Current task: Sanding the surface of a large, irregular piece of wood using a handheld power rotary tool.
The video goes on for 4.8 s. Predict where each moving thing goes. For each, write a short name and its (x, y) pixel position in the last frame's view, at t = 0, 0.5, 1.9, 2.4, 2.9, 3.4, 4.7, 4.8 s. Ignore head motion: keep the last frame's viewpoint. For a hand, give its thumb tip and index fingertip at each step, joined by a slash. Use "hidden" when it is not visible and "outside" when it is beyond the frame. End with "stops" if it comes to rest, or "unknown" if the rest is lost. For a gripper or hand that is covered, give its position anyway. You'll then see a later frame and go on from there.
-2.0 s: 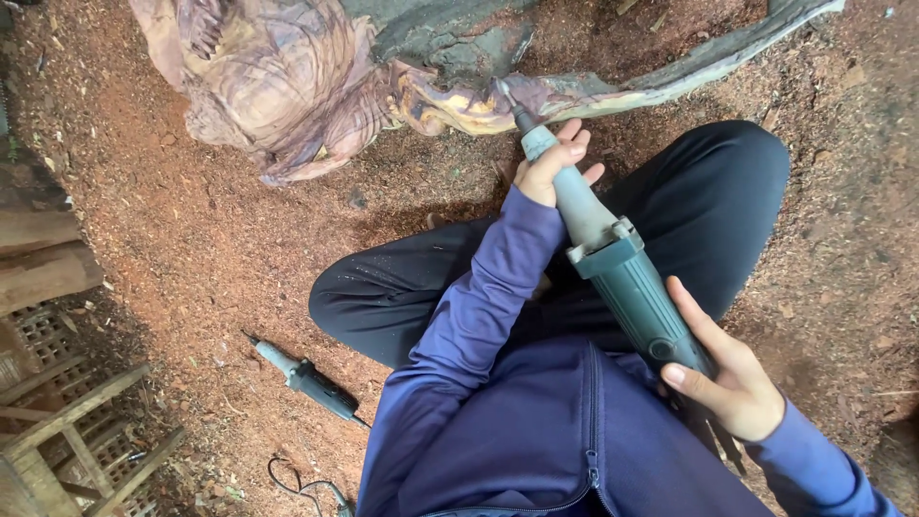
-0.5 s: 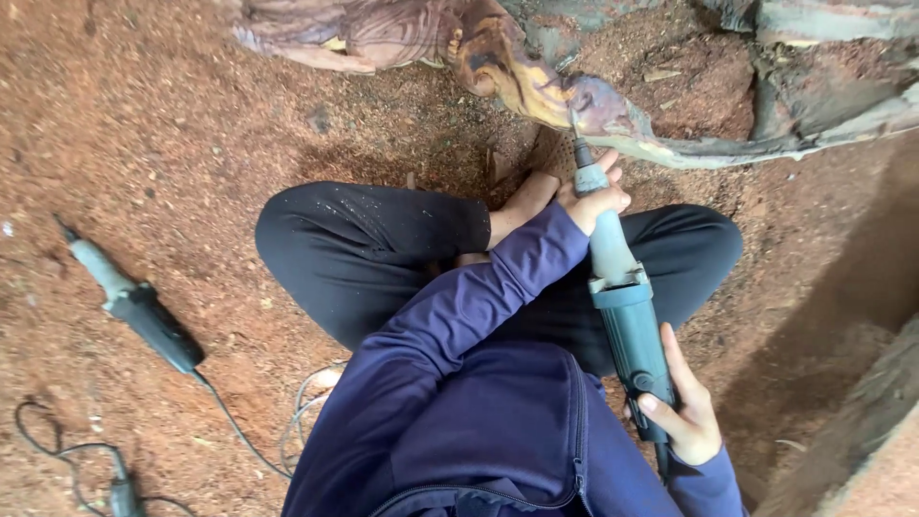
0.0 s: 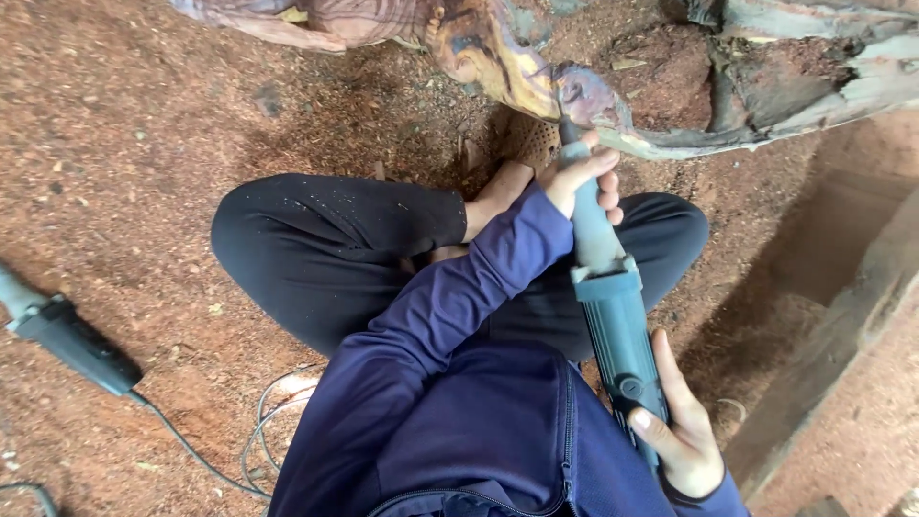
teal and gray rotary die grinder: (609, 287) (616, 283) (643, 288) (642, 286) (648, 285) (652, 292) (650, 267) (648, 267)
left hand: (604, 158)/(601, 132) (607, 162)/(601, 124) (613, 163)/(610, 126) (608, 163)/(602, 119) (609, 161)/(604, 118) (630, 161)/(623, 122) (620, 146)/(620, 116) (615, 144)/(614, 117)
right hand: (630, 418)/(656, 340) (648, 424)/(673, 337) (699, 434)/(713, 337) (703, 431)/(714, 335) (714, 434)/(724, 336) (689, 450)/(724, 351) (695, 412)/(721, 322) (696, 409)/(722, 319)

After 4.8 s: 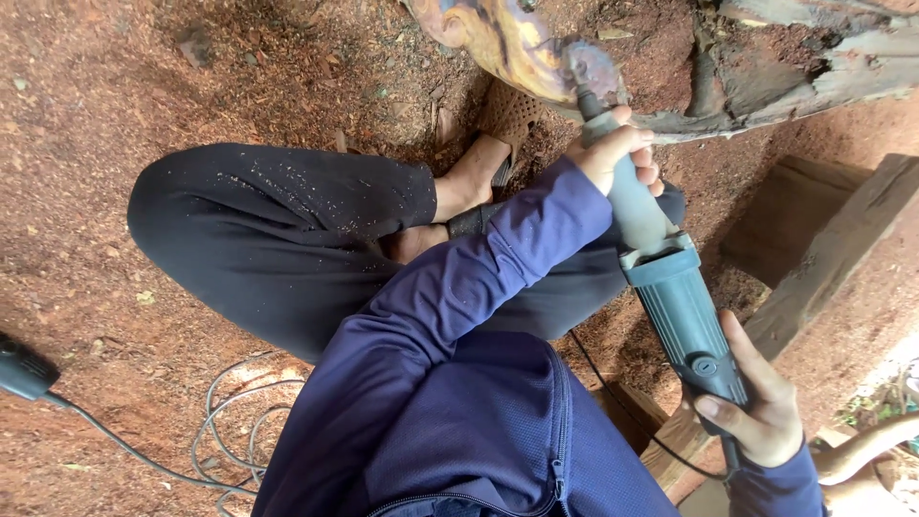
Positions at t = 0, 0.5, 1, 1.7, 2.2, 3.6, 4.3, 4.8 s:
teal and gray rotary die grinder: (662, 269) (667, 263) (664, 264) (606, 269) (593, 265) (582, 275) (586, 280) (566, 274)
left hand: (640, 138)/(631, 104) (641, 139)/(633, 106) (637, 143)/(622, 105) (600, 150)/(584, 121) (595, 140)/(593, 138) (589, 160)/(580, 123) (593, 167)/(585, 144) (574, 169)/(551, 109)
right hand: (701, 408)/(731, 322) (709, 392)/(731, 311) (704, 383)/(723, 305) (629, 386)/(651, 310) (610, 393)/(634, 312) (589, 394)/(616, 322) (590, 397)/(618, 327) (570, 382)/(598, 315)

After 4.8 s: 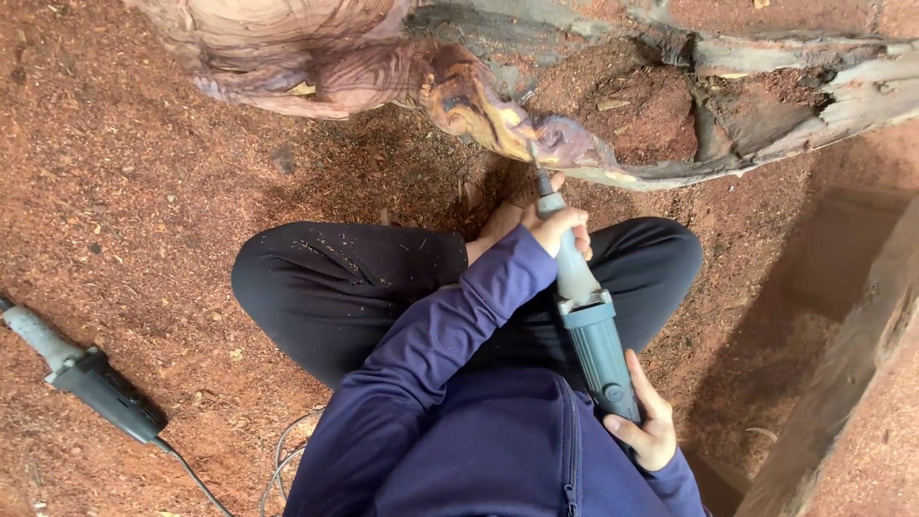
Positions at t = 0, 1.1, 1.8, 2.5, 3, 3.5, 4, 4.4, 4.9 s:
teal and gray rotary die grinder: (587, 314) (621, 329) (673, 322) (690, 305) (686, 311) (680, 313) stops
left hand: (577, 218)/(557, 171) (613, 227)/(597, 186) (632, 210)/(619, 182) (636, 194)/(614, 163) (636, 200)/(616, 168) (633, 203)/(614, 167) (631, 206)/(612, 165) (630, 208)/(615, 167) (623, 210)/(607, 166)
right hand: (608, 427)/(630, 356) (639, 440)/(663, 370) (729, 477)/(753, 385) (783, 486)/(788, 370) (768, 490)/(780, 379) (761, 493)/(774, 382) (763, 495)/(773, 389) (763, 498)/(770, 387) (748, 489)/(760, 383)

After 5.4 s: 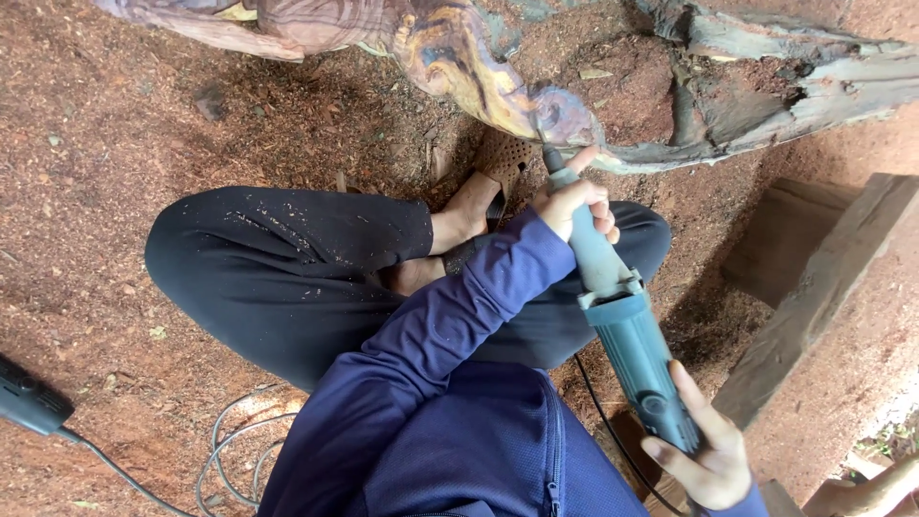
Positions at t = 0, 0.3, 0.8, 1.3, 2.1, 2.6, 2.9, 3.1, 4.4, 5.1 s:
teal and gray rotary die grinder: (617, 309) (612, 303) (631, 304) (656, 303) (672, 297) (674, 297) (668, 299) (668, 296) (643, 307) (578, 289)
left hand: (595, 195)/(594, 142) (592, 185)/(595, 141) (601, 192)/(594, 143) (615, 187)/(605, 137) (626, 179)/(607, 127) (631, 179)/(608, 125) (634, 181)/(616, 135) (635, 175)/(618, 134) (616, 191)/(594, 145) (572, 177)/(568, 147)
right hand: (648, 453)/(679, 371) (636, 451)/(670, 368) (670, 460)/(696, 370) (712, 466)/(731, 373) (735, 462)/(752, 367) (733, 461)/(753, 366) (720, 463)/(743, 367) (717, 459)/(741, 364) (676, 455)/(706, 370) (592, 411)/(624, 342)

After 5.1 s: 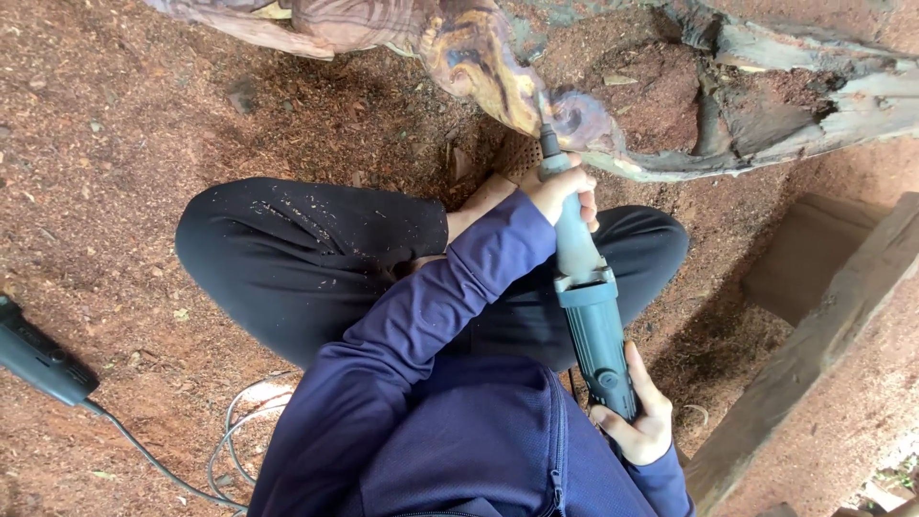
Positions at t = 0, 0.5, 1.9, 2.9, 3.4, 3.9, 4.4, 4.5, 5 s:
teal and gray rotary die grinder: (587, 293) (554, 273) (540, 245) (543, 239) (543, 240) (533, 239) (527, 240) (523, 240) (499, 251)
left hand: (584, 182)/(580, 153) (536, 166)/(556, 159) (524, 146)/(534, 135) (529, 141)/(528, 147) (526, 140)/(534, 135) (524, 145)/(534, 135) (525, 142)/(523, 152) (522, 142)/(524, 148) (500, 158)/(533, 131)
right hand: (598, 417)/(632, 349) (585, 391)/(605, 319) (570, 364)/(590, 293) (570, 350)/(589, 285) (573, 348)/(588, 282) (554, 348)/(578, 283) (536, 345)/(568, 283) (533, 345)/(565, 283) (534, 470)/(525, 450)

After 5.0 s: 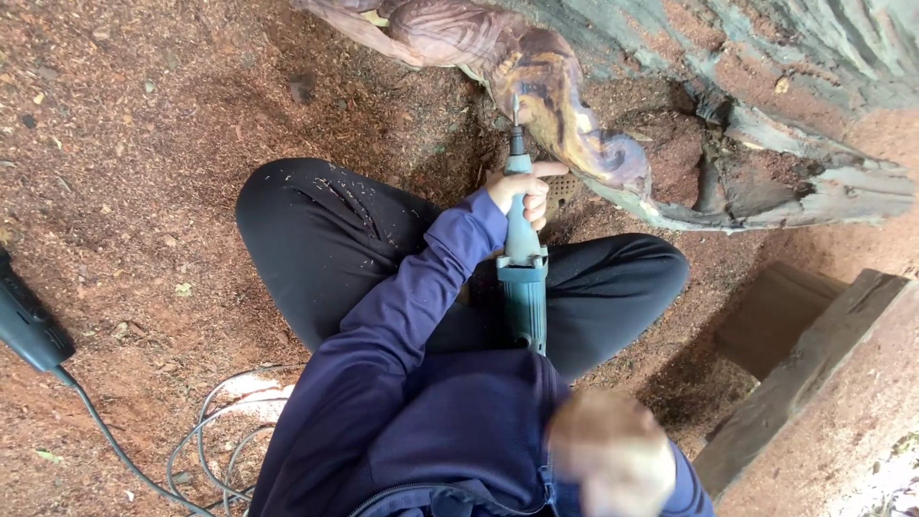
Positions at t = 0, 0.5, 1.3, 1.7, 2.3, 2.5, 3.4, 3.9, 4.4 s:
teal and gray rotary die grinder: (523, 271) (519, 268) (529, 272) (530, 262) (532, 269) (542, 271) (547, 277) (539, 270) (555, 282)
left hand: (539, 187)/(566, 169) (536, 187)/(564, 165) (552, 183)/(559, 167) (543, 173)/(556, 170) (539, 180)/(558, 173) (548, 181)/(563, 168) (552, 190)/(562, 167) (540, 187)/(559, 169) (563, 191)/(563, 172)
right hand: (569, 471)/(562, 451) outside (528, 333)/(556, 253) (514, 329)/(559, 247) (523, 336)/(562, 250) (529, 338)/(568, 256) (545, 340)/(573, 261) (537, 339)/(565, 257) (546, 345)/(578, 266)

